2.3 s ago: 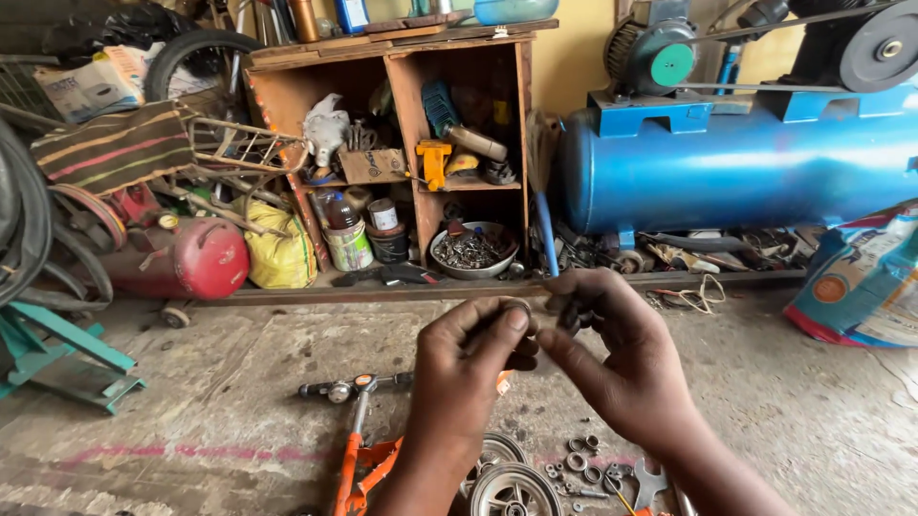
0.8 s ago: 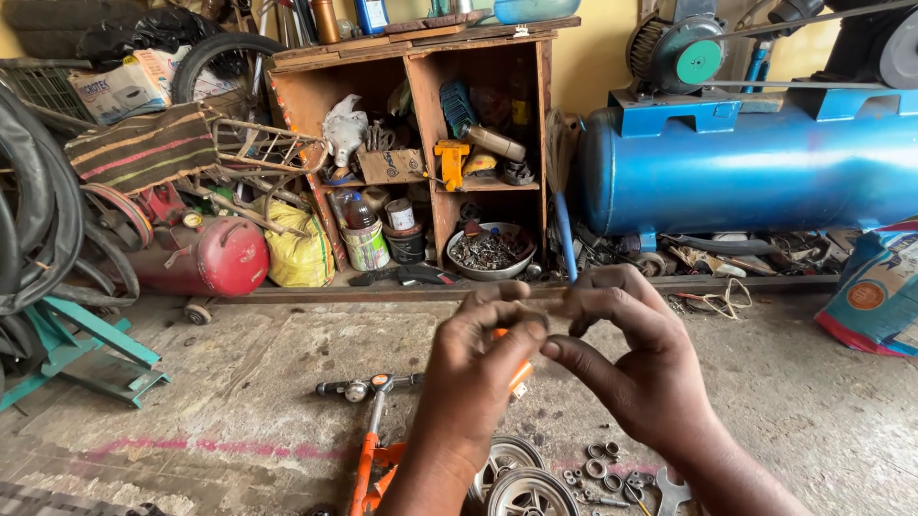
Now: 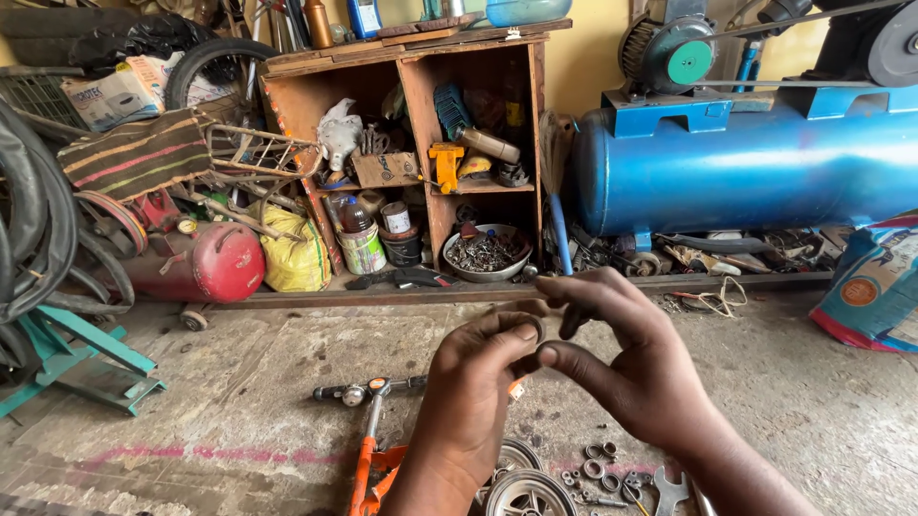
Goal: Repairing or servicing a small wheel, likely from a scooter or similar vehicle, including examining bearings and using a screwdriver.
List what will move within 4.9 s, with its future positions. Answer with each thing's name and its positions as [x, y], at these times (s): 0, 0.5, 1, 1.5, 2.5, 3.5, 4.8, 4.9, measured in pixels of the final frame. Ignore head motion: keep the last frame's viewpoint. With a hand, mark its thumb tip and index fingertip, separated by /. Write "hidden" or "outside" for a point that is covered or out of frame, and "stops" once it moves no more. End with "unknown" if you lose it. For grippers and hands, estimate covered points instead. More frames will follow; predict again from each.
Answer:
grey spoked scooter wheel: [509, 466] [509, 466] [509, 466] [509, 466] [509, 466] [509, 466] [494, 416] [492, 415]
grey spoked scooter wheel: [529, 499] [529, 499] [529, 499] [529, 499] [529, 499] outside [604, 481] [604, 481]
small metal bushing: [531, 328] [540, 315] [535, 321] [530, 318] [549, 327] hidden hidden hidden
left hand: [526, 330]/[537, 326] [544, 322]/[547, 328] [532, 319]/[541, 331] [520, 319]/[531, 330] [545, 326]/[550, 329] [500, 514]/[472, 504] [505, 494]/[504, 508] [505, 493]/[501, 504]
right hand: [541, 355]/[544, 297] [551, 338]/[557, 301] [542, 340]/[551, 317] [577, 299]/[574, 316] [551, 314]/[553, 325] [566, 343]/[559, 338] [580, 402]/[572, 402] [587, 429]/[569, 432]

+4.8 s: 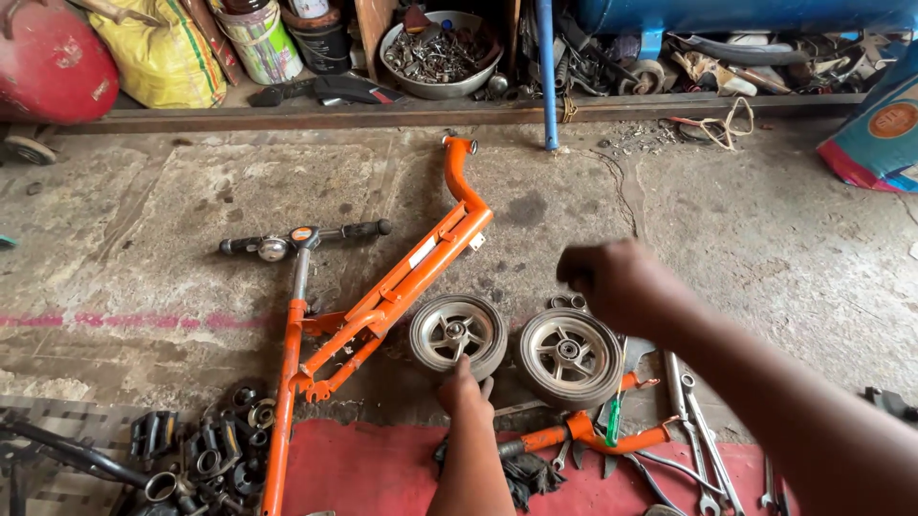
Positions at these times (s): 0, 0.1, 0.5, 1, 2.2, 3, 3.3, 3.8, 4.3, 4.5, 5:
grey spoked scooter wheel: [458, 334] [453, 333] [380, 408] [314, 323] [668, 254] hidden hidden hidden hidden hidden outside
steel claw hammer: [673, 380] [673, 380] [673, 380] [673, 380] [670, 341] [715, 260] [708, 282] [577, 428] [573, 421] [576, 374] [621, 309]
left hand: [462, 353]/[460, 363] [462, 352]/[457, 359] [451, 357]/[435, 370] [427, 376]/[409, 376] [521, 325]/[516, 309] [469, 318]/[458, 283] [438, 321]/[428, 282] [423, 317]/[414, 286] [422, 317]/[415, 283] [434, 322]/[420, 282] [420, 305]/[443, 268]
right hand: [574, 272]/[561, 271] [577, 303]/[552, 305] [550, 359]/[532, 346] [532, 396]/[517, 362] [667, 388]/[679, 377] [668, 271]/[665, 280] [671, 282]/[664, 268] [578, 345]/[569, 272] [588, 344]/[554, 284] [583, 335]/[597, 329] [568, 295]/[595, 277]

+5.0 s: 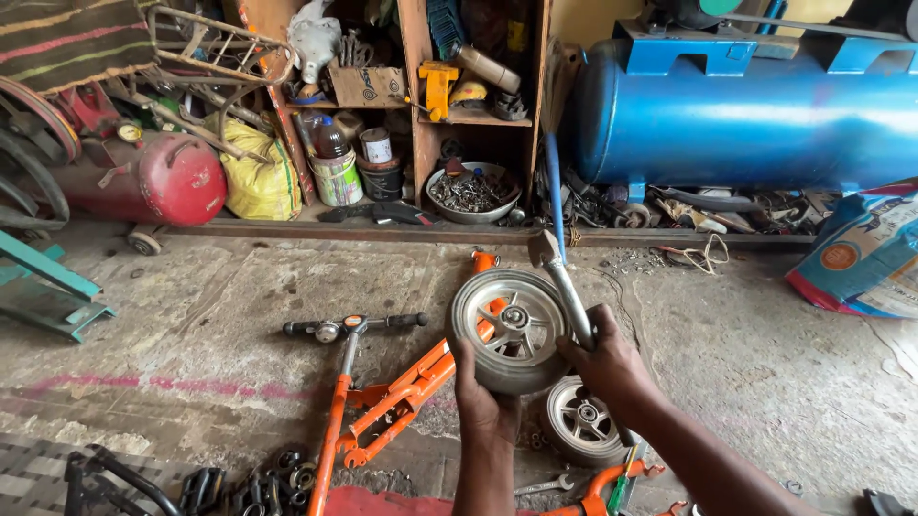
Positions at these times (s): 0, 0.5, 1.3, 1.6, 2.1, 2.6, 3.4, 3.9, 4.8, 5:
grey spoked scooter wheel: [511, 328] [512, 326] [526, 304] [538, 298] [543, 296] [543, 295] [541, 297] [539, 300] [521, 299] [492, 299]
steel claw hammer: [572, 304] [583, 301] [601, 317] [610, 322] [613, 323] [616, 320] [619, 316] [615, 318] [596, 387] [583, 331]
metal axle bolt: hidden hidden [466, 331] [446, 306] [466, 290] [469, 288] [462, 398] [498, 454] [512, 440] [512, 440]
left hand: [456, 342]/[472, 324] [474, 346]/[494, 332] [446, 319]/[462, 316] [439, 302]/[462, 289] [474, 293]/[476, 272] [475, 289]/[481, 275] [473, 384]/[479, 392] [504, 452]/[510, 461] [478, 305]/[483, 289] [451, 311]/[448, 303]
right hand: [561, 339]/[581, 330] [566, 336]/[576, 323] [578, 328]/[576, 331] [589, 325]/[584, 330] [589, 325]/[587, 330] [592, 324]/[587, 329] [591, 324]/[592, 329] [588, 329]/[589, 333] [564, 340]/[555, 351] [563, 334]/[564, 348]

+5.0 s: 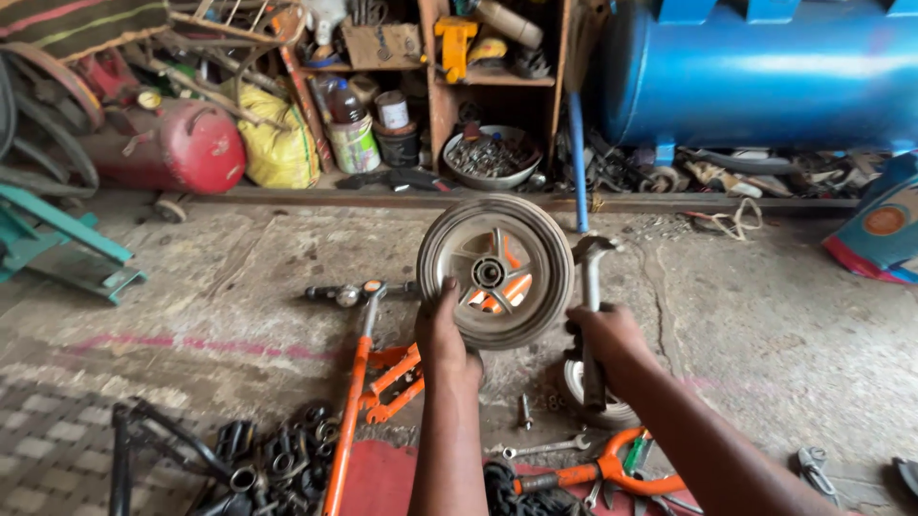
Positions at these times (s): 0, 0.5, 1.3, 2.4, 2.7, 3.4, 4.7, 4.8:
grey spoked scooter wheel: [495, 272] [458, 365] [439, 387] [442, 391] [442, 380] [447, 357] [448, 375] [451, 376]
steel claw hammer: [591, 308] [535, 419] [495, 451] stops
metal axle bolt: [525, 411] [525, 411] [525, 411] [541, 400] [526, 387] [458, 354] [459, 370] [459, 371]
left hand: [451, 284]/[449, 275] [446, 371]/[425, 368] [429, 392]/[409, 392] [431, 395]/[409, 397] [431, 386]/[412, 386] [428, 381]/[412, 362] [415, 388]/[414, 376] [420, 392]/[417, 377]
right hand: [570, 309]/[572, 324] [549, 445]/[549, 437] [502, 398]/[517, 395] [517, 398]/[526, 400] [519, 379]/[523, 379] [453, 348]/[454, 342] [455, 360]/[454, 351] [452, 358]/[450, 348]

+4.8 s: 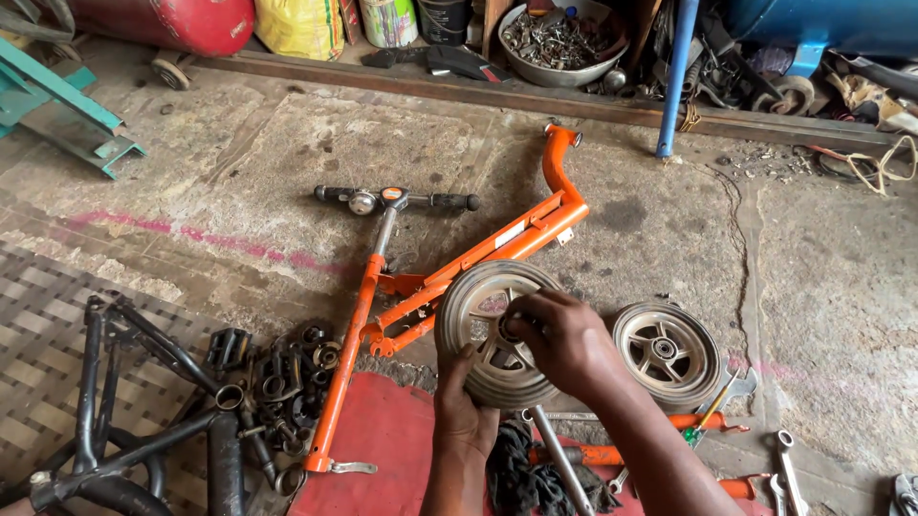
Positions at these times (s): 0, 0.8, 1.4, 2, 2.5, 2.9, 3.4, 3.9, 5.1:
grey spoked scooter wheel: [503, 334] [512, 338] [512, 337] [514, 327] [516, 328] [518, 337] [514, 359] [510, 383] [495, 387]
left hand: [465, 351]/[461, 326] [476, 353]/[479, 334] [479, 352]/[475, 327] [483, 348]/[479, 325] [487, 347]/[481, 322] [482, 349]/[476, 324] [483, 354]/[481, 342] [508, 393]/[485, 352] [494, 379]/[486, 365]
right hand: [515, 323]/[513, 308] [525, 320]/[531, 305] [525, 320]/[527, 300] [536, 308]/[531, 286] [543, 307]/[538, 286] [545, 310]/[544, 287] [536, 332]/[529, 334] [522, 369]/[519, 360] [578, 370]/[574, 356]

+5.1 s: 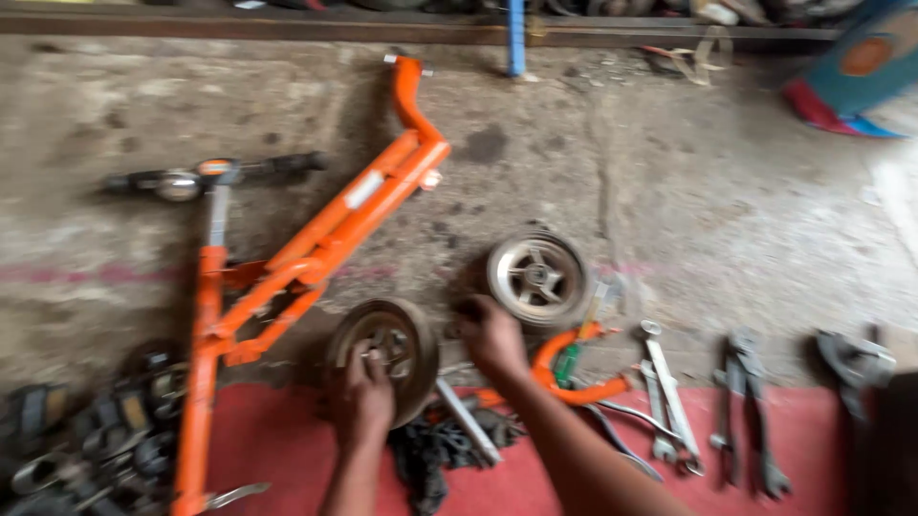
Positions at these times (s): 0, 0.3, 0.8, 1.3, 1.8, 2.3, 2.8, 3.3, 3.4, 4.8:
grey spoked scooter wheel: [383, 361] [379, 339] [376, 342] [392, 342] [396, 337] [395, 337] [400, 336] [402, 336] [402, 332] [386, 300]
steel claw hammer: [465, 420] [461, 419] [485, 310] [457, 316] [437, 323] [432, 328] [416, 340] [401, 362] [404, 349] [441, 462]
left hand: [378, 354]/[368, 340] [370, 333]/[361, 319] [371, 330]/[359, 318] [394, 333]/[379, 319] [391, 338]/[373, 323] [395, 335]/[391, 326] [378, 342]/[324, 361] [373, 351]/[368, 363] [372, 348]/[369, 364] [355, 319]/[338, 322]
right hand: [462, 320]/[457, 305] [427, 388]/[439, 363] [476, 308]/[498, 320] [458, 320]/[480, 340] [446, 330]/[470, 340] [444, 338]/[461, 334] [437, 343]/[440, 301] [436, 350]/[430, 295] [437, 334]/[439, 276] [445, 312]/[451, 299]

